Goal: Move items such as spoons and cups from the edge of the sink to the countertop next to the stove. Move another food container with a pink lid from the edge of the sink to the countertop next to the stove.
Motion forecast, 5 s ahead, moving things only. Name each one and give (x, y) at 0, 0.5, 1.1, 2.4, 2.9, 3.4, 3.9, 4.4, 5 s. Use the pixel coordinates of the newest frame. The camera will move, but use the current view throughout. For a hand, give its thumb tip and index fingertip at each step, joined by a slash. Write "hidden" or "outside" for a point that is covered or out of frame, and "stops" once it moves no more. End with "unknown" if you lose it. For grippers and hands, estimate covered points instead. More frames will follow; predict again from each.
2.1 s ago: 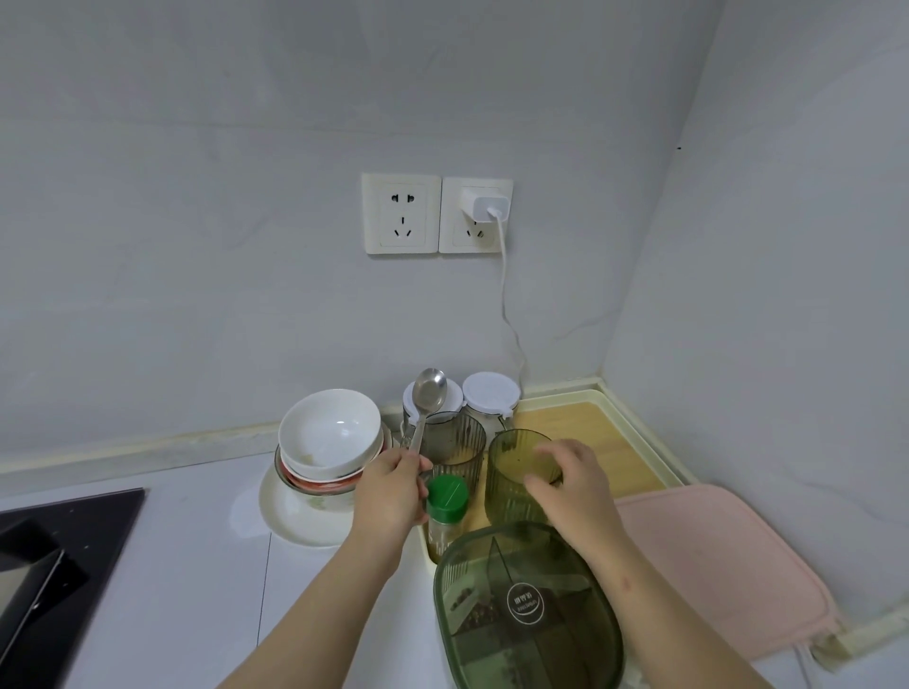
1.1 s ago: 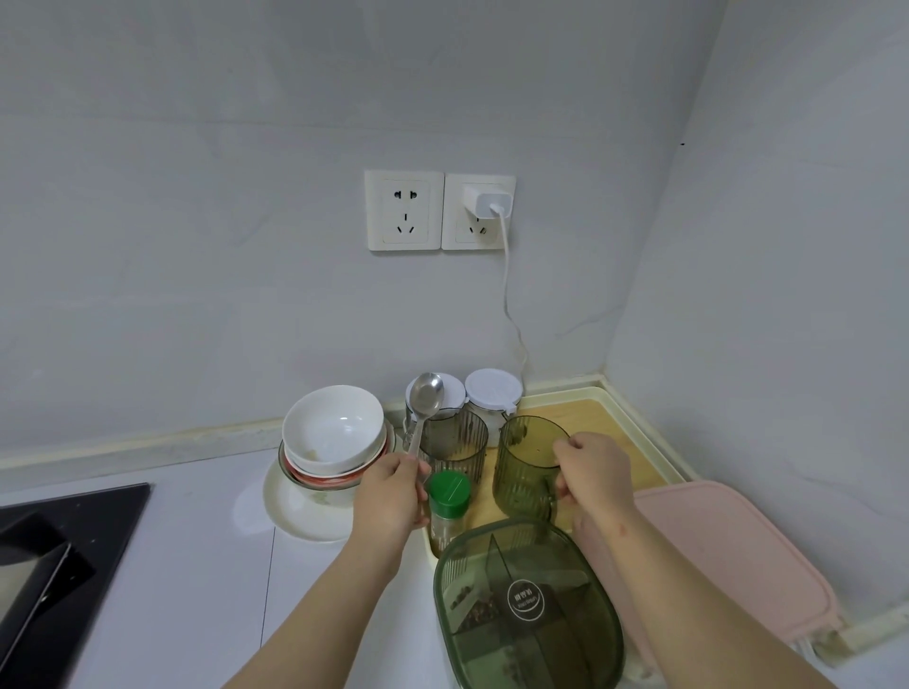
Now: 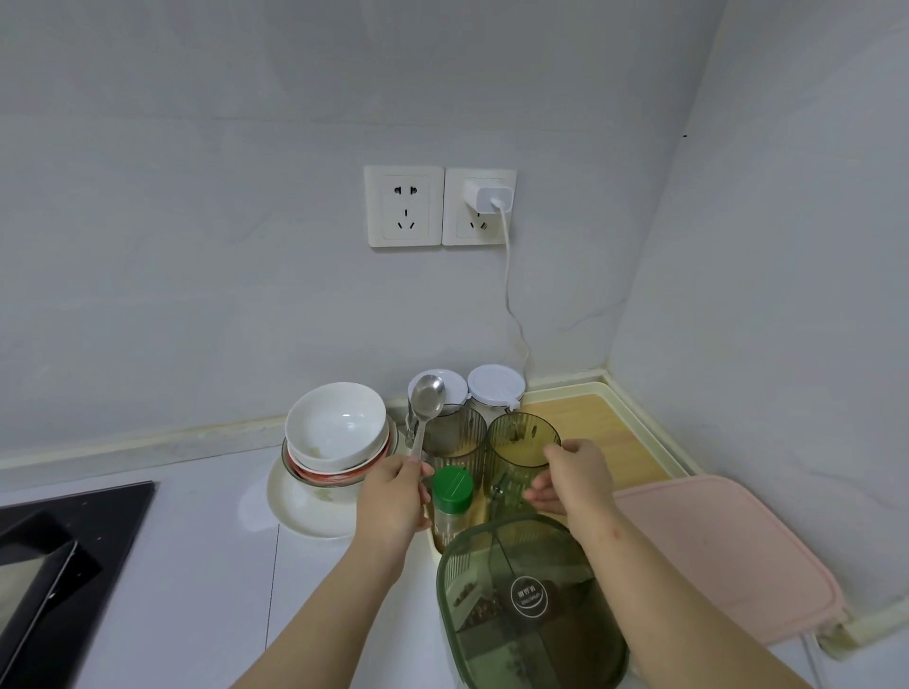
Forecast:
metal spoon: (422, 423) (420, 417) (437, 411) (431, 426) (420, 431) (423, 442) (402, 462) hidden hidden
left hand: (410, 460)/(435, 473) (406, 455)/(428, 464) (408, 421)/(422, 420) (413, 411)/(418, 421) (409, 429)/(411, 418) (419, 445)/(406, 422) (377, 466)/(372, 450) outside unknown
right hand: (543, 450)/(557, 434) (551, 448)/(582, 427) (549, 455)/(560, 440) (545, 453)/(554, 442) (545, 454)/(554, 442) (550, 448)/(557, 443) (559, 432)/(563, 424) outside unknown

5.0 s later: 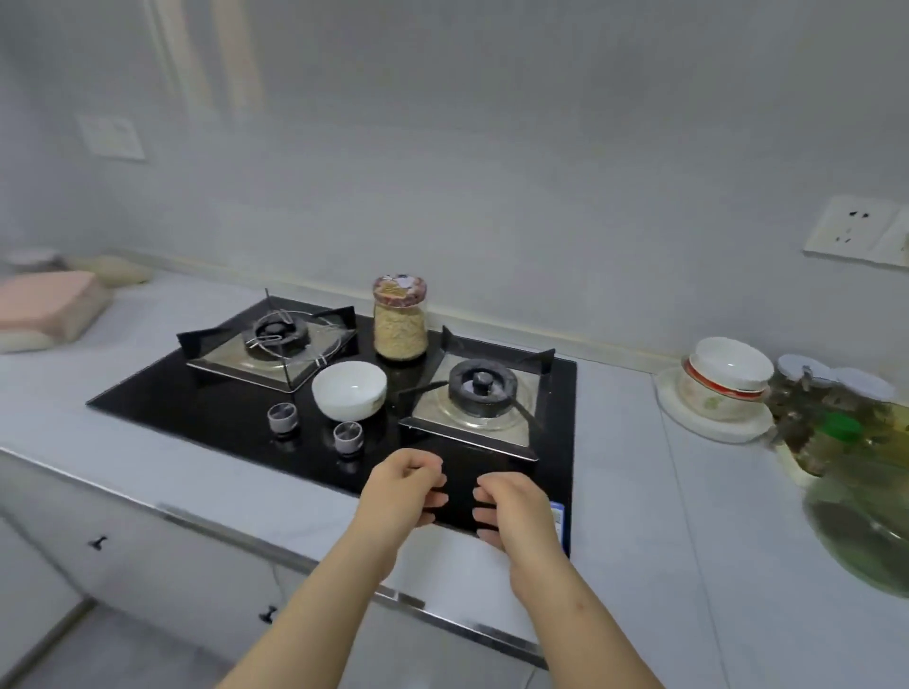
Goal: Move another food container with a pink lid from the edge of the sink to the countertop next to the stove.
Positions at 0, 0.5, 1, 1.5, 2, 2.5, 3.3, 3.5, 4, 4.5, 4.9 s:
food container with pink lid: (43, 308) (43, 308) (43, 308) (43, 308) (37, 321) (45, 324) (42, 327) (40, 328) (36, 341) outside outside
left hand: (432, 464)/(445, 462) outside outside outside outside outside outside outside outside outside outside
right hand: (483, 480)/(477, 477) outside outside outside (31, 313)/(43, 313) (41, 306)/(49, 317) (29, 300)/(21, 314) (31, 308)/(24, 316) (24, 320)/(14, 328) outside outside

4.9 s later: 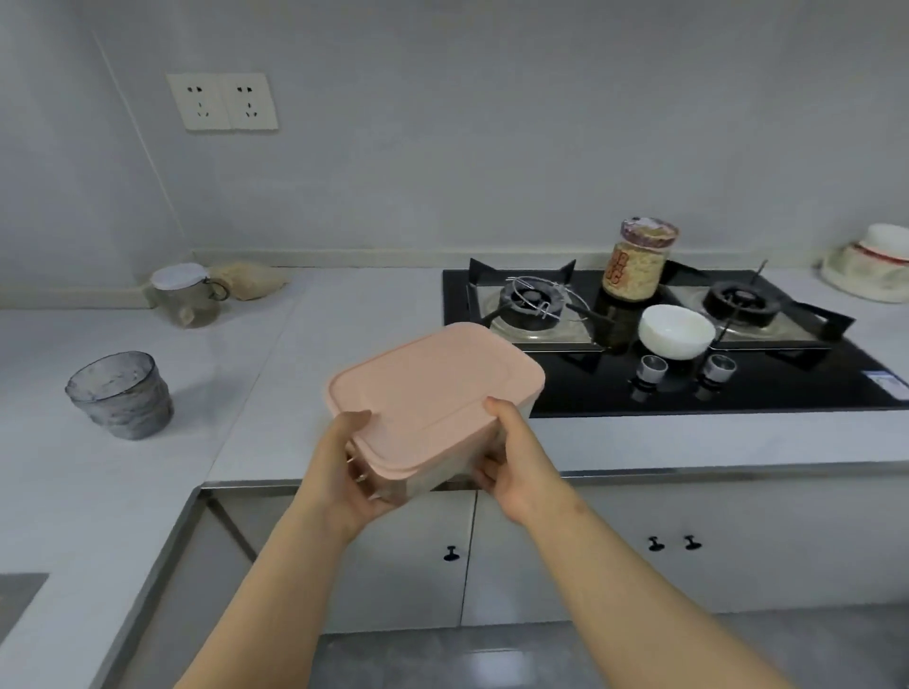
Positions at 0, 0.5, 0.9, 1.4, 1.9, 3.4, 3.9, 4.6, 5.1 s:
food container with pink lid: (435, 406) (750, 426) outside outside outside outside outside stops
left hand: (377, 418)/(384, 433) (708, 421)/(707, 435) outside outside outside outside outside outside outside
right hand: (479, 402)/(480, 417) (836, 438)/(816, 455) outside outside outside outside outside outside outside

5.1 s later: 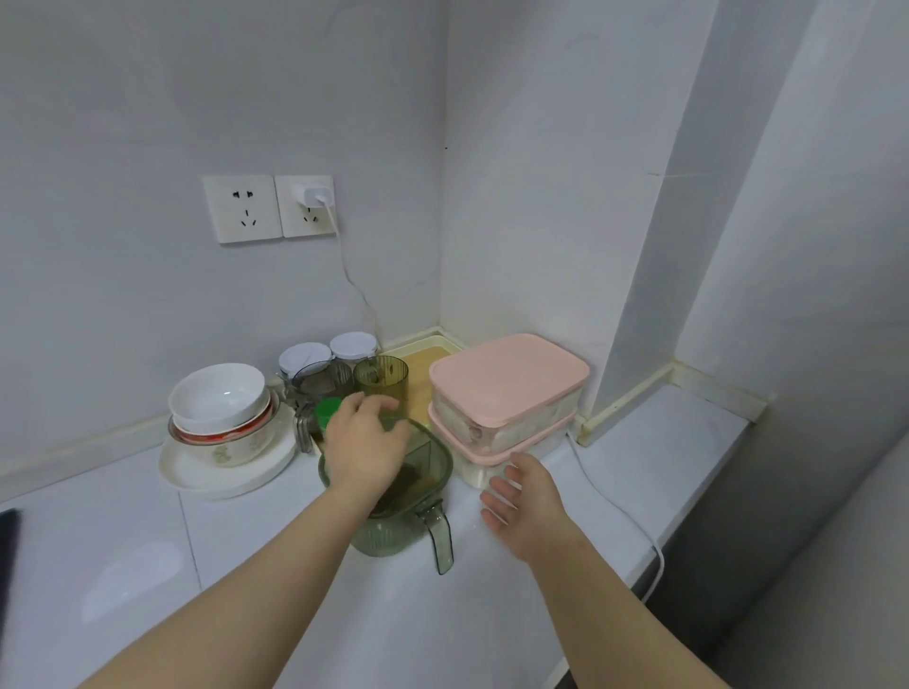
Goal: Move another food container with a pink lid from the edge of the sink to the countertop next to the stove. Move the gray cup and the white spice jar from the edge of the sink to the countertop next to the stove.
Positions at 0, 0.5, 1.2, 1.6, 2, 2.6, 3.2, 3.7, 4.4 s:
green lidded seasoning box with handle: (389, 486) (400, 477) (410, 481) (410, 481) (410, 481) (410, 481) hidden hidden hidden
left hand: (398, 418)/(392, 399) (357, 451)/(364, 460) (315, 483)/(325, 477) (222, 628)/(245, 613) outside unknown
right hand: (505, 454)/(493, 468) (483, 485)/(473, 496) (434, 514)/(423, 527) (360, 632)/(353, 630) outside unknown

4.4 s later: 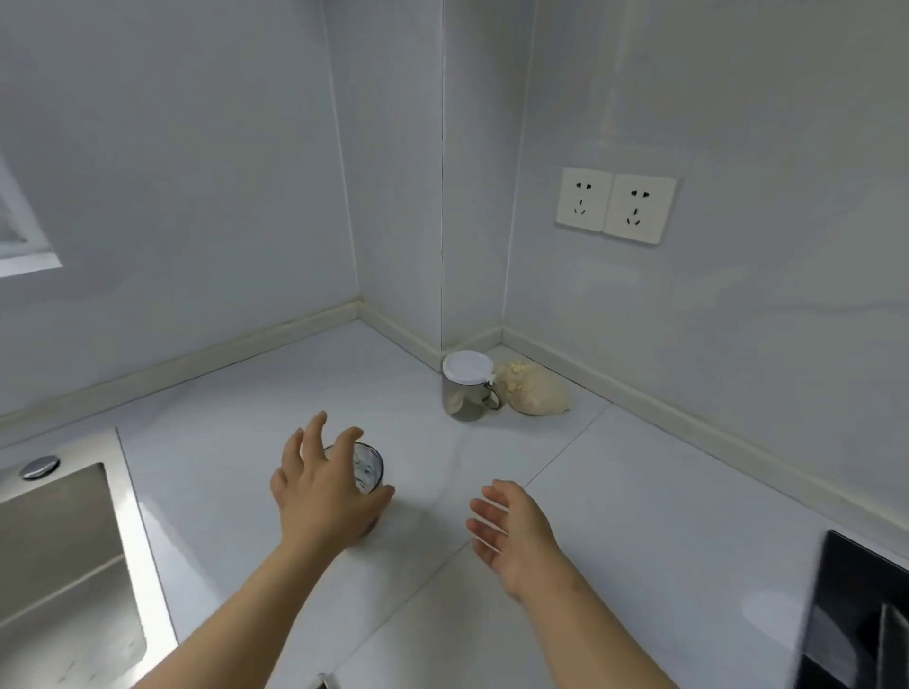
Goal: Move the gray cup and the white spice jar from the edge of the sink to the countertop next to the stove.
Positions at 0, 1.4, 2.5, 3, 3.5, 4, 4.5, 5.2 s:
gray textured glass cup: (355, 480) (422, 408) (422, 474) (427, 469) (426, 479) (427, 486) (516, 556) hidden
spice jar with white lid: (467, 385) (469, 388) (492, 472) (499, 480) (498, 475) (506, 490) (634, 619) hidden
left hand: (388, 475)/(358, 423) (436, 410)/(413, 361) (433, 507)/(405, 410) (446, 509)/(409, 443) (438, 524)/(412, 453) (436, 533)/(415, 463) (524, 654)/(511, 526) unknown
right hand: (485, 486)/(476, 494) (488, 390)/(476, 393) (520, 495)/(504, 494) (523, 500)/(507, 502) (501, 504)/(494, 502) (500, 528)/(486, 526) outside unknown

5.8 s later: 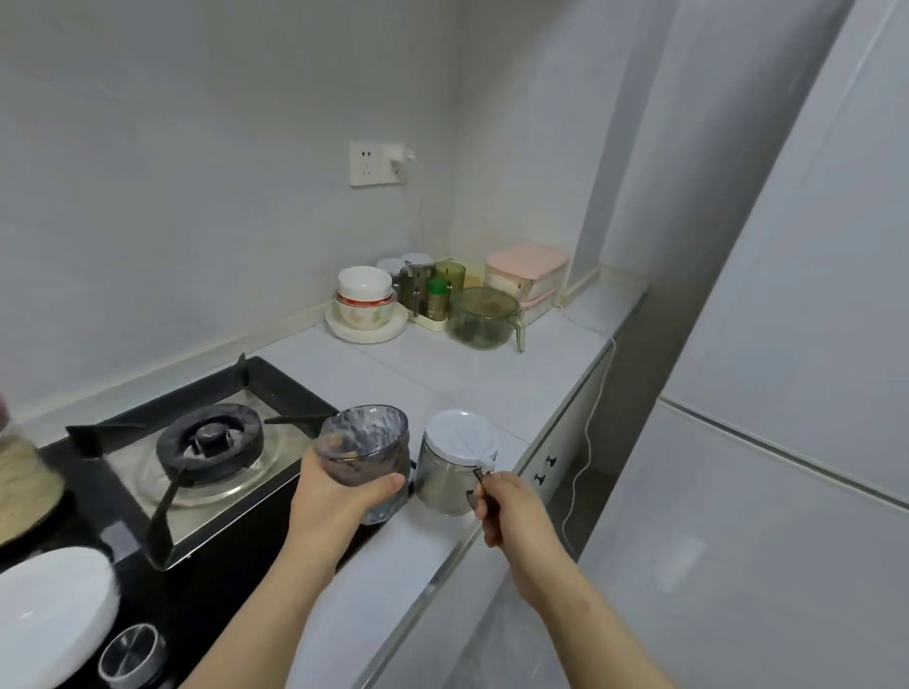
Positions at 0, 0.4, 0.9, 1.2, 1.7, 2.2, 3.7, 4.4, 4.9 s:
gray textured glass cup: (365, 459) (435, 380) (446, 340) (431, 327) (425, 316) (425, 325) (438, 306) hidden hidden
spice jar with white lid: (456, 460) (493, 380) (473, 338) (455, 326) (440, 317) (440, 315) (454, 225) (447, 254) (440, 260)
left hand: (406, 488)/(359, 438) (455, 399)/(410, 376) (469, 356)/(412, 357) (455, 342)/(398, 340) (448, 332)/(376, 325) (432, 334)/(394, 313) (441, 249)/(424, 241) (426, 256)/(421, 268) (427, 257)/(417, 264)
right hand: (484, 487)/(476, 500) (514, 396)/(513, 401) (491, 350)/(496, 347) (474, 341)/(478, 338) (454, 328)/(456, 327) (437, 312)/(429, 288) (447, 218)/(454, 202) (438, 255)/(443, 242) (443, 267)/(438, 253)

